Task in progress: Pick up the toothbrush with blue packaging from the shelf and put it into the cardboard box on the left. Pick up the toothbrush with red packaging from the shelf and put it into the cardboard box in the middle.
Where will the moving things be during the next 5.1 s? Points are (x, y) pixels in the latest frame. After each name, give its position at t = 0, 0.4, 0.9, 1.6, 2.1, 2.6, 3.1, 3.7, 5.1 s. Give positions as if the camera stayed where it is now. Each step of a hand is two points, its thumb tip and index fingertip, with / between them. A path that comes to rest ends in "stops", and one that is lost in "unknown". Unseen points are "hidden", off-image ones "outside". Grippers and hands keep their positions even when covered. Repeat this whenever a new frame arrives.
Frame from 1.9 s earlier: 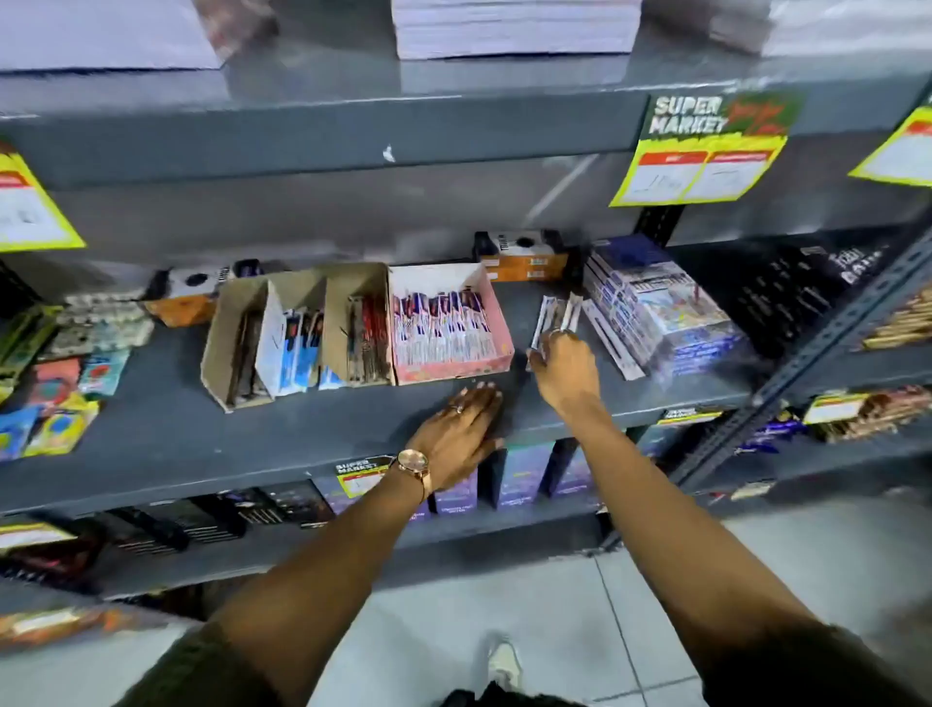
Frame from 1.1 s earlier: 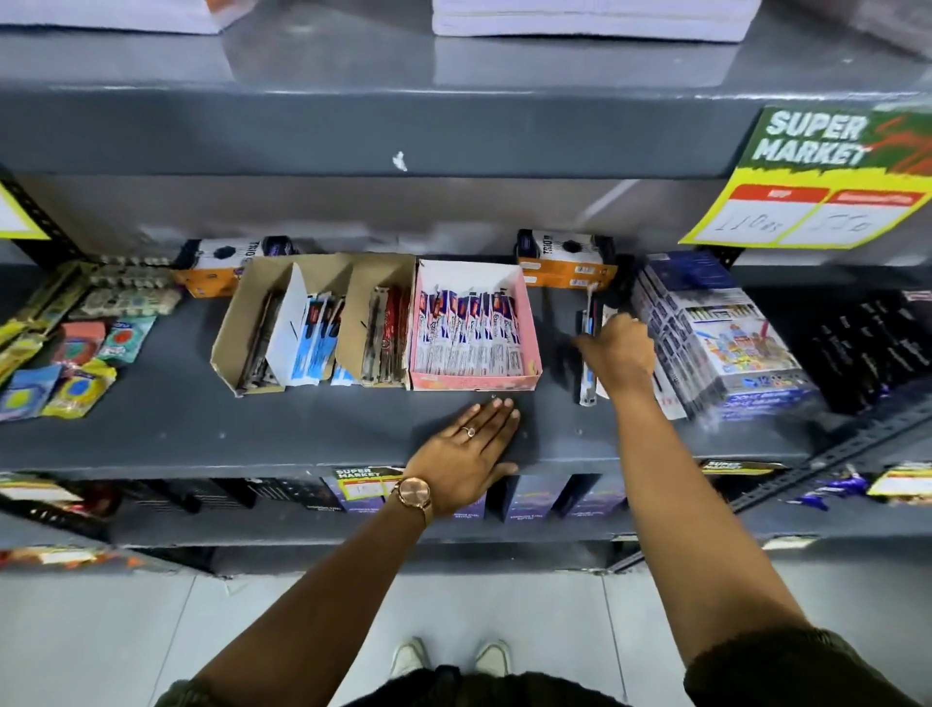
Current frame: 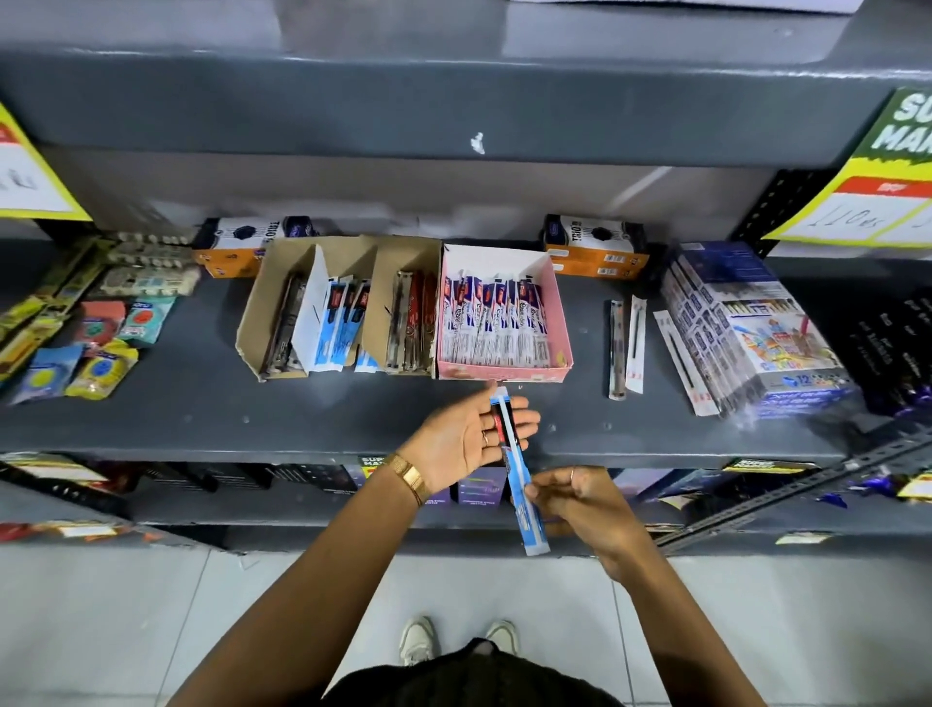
toothbrush in blue packaging: (518, 471) (500, 474) (349, 311) (334, 332) (361, 333) hidden hidden hidden hidden
toothbrush in red packaging: (616, 348) (616, 348) (616, 348) (616, 348) (616, 348) (616, 348) (627, 333) (487, 453) (398, 348)
left hand: (497, 386)/(527, 406) (480, 390)/(508, 403) (296, 416)/(298, 398) (299, 409)/(301, 392) (324, 420)/(322, 399) (492, 441)/(490, 412) (488, 416)/(491, 398) (448, 385)/(484, 390) (335, 396)/(344, 393)
right hand: (524, 491)/(517, 489) (506, 493)/(499, 488) (354, 327)/(366, 293) (333, 283)/(355, 277) (362, 282)/(354, 270) (597, 363)/(634, 358) (640, 365)/(640, 363) (511, 503)/(504, 484) (400, 315)/(406, 303)

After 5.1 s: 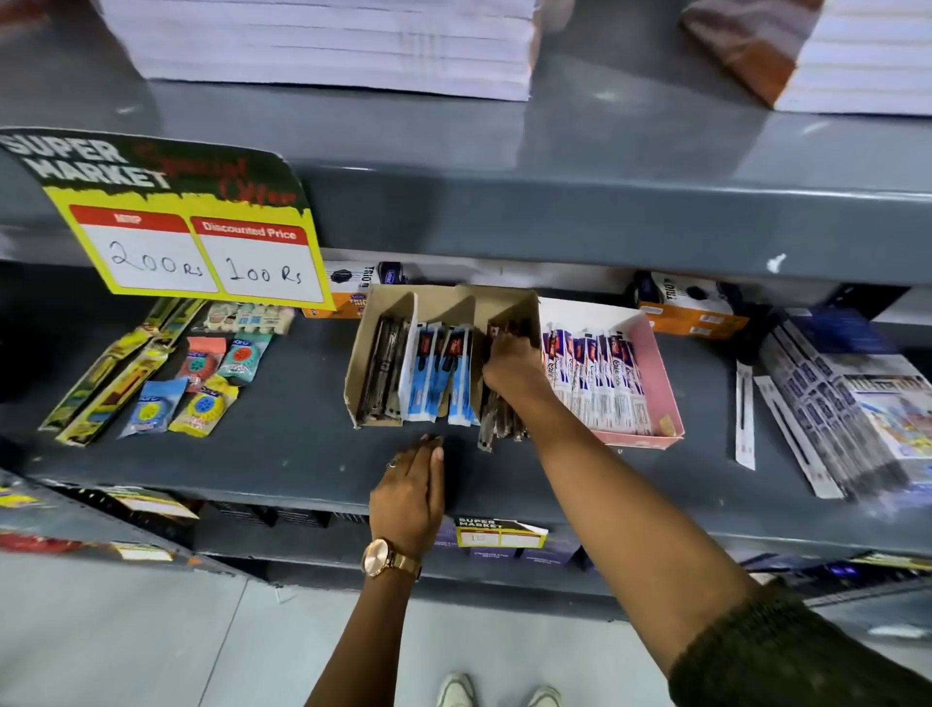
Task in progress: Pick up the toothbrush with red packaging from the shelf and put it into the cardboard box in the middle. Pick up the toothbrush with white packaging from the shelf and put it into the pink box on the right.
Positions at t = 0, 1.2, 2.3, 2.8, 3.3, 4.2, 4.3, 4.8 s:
toothbrush in white packaging: (744, 415) (744, 415) (698, 480) (655, 562) (654, 429) (637, 388) hidden hidden
left hand: (442, 453)/(441, 447) (567, 471)/(566, 434) (655, 421)/(662, 439) (637, 466)/(657, 480) (591, 471)/(594, 459) (584, 500)/(582, 470) (589, 502)/(583, 469) (587, 491)/(581, 464)
right hand: (498, 369)/(501, 356) (600, 344)/(605, 356) (718, 539)/(714, 523) (680, 612)/(674, 597) (673, 469)/(669, 445) (667, 363)/(668, 363) (718, 383)/(733, 381) (810, 456)/(844, 434)

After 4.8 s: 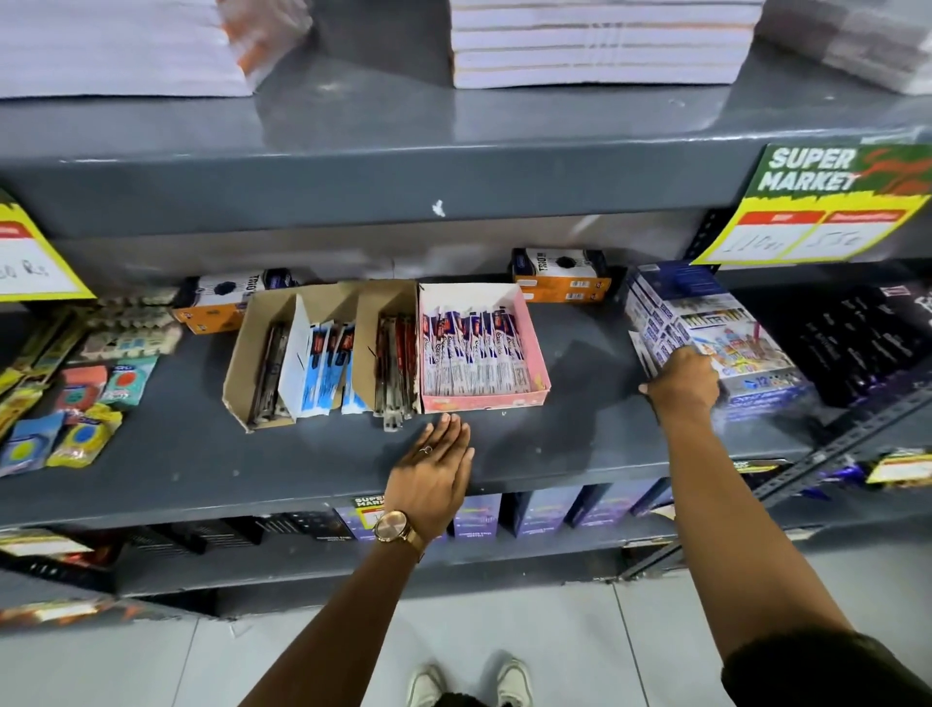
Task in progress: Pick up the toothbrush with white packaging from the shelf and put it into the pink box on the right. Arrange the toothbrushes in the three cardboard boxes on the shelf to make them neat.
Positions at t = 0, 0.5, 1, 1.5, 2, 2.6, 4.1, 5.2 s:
toothbrush in white packaging: (650, 366) (569, 407) (510, 515) (519, 377) (498, 348) (485, 349) hidden hidden
left hand: (468, 453)/(465, 430) (471, 396)/(492, 400) (480, 424)/(513, 453) (474, 430)/(477, 439) (480, 451)/(481, 439) (428, 427)/(426, 435) (378, 424)/(391, 407) (364, 440)/(367, 410)
right hand: (661, 391)/(686, 367) (575, 429)/(574, 417) (513, 527)/(512, 521) (525, 389)/(524, 377) (481, 358)/(499, 340) (470, 346)/(475, 345) (407, 403)/(387, 423) (418, 421)/(415, 415)

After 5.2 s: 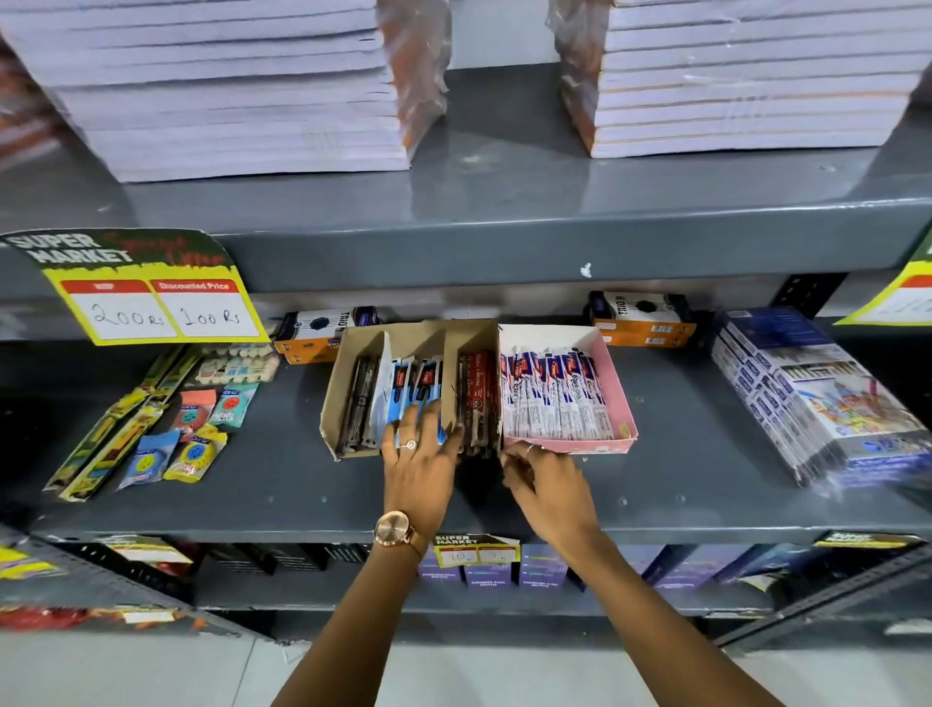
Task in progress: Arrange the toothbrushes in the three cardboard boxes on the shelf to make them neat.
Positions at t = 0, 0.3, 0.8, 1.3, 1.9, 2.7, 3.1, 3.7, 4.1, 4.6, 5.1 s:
left hand: (446, 476)/(451, 446) (444, 463)/(449, 457) (457, 460)/(465, 415) (456, 438)/(456, 424) (450, 455)/(449, 448) (479, 477)/(492, 465) (469, 483)/(482, 472) (406, 469)/(426, 440) (404, 455)/(417, 437) (393, 481)/(412, 464) (389, 482)/(398, 452)
right hand: (504, 462)/(499, 455) (494, 474)/(490, 470) (492, 459)/(490, 458) (491, 461)/(491, 459) (506, 457)/(503, 455) (536, 484)/(524, 473) (540, 407)/(535, 401) (526, 385)/(525, 364) (498, 469)/(486, 462) (431, 486)/(427, 481) (430, 467)/(426, 454)

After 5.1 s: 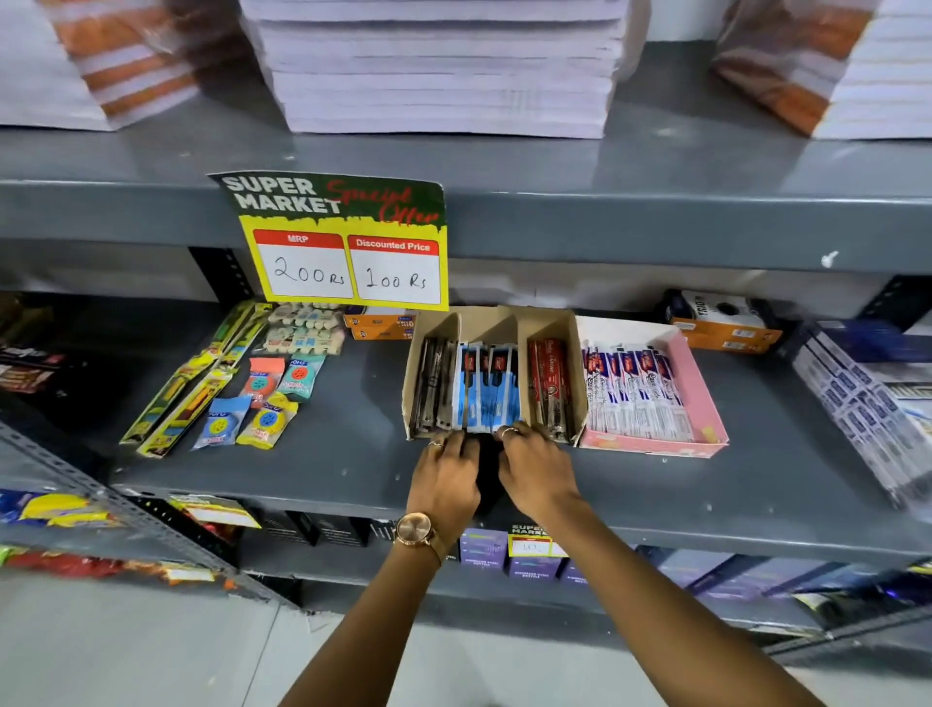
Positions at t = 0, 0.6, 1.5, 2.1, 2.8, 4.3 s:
left hand: (466, 467)/(473, 437) (475, 443)/(479, 411) (483, 337)/(503, 343) (475, 344)/(494, 348) (481, 431)/(489, 384) (496, 453)/(499, 417)
right hand: (508, 455)/(502, 441) (505, 442)/(489, 405) (508, 343)/(493, 357) (484, 356)/(474, 379) (495, 354)/(473, 378) (566, 456)/(560, 468)

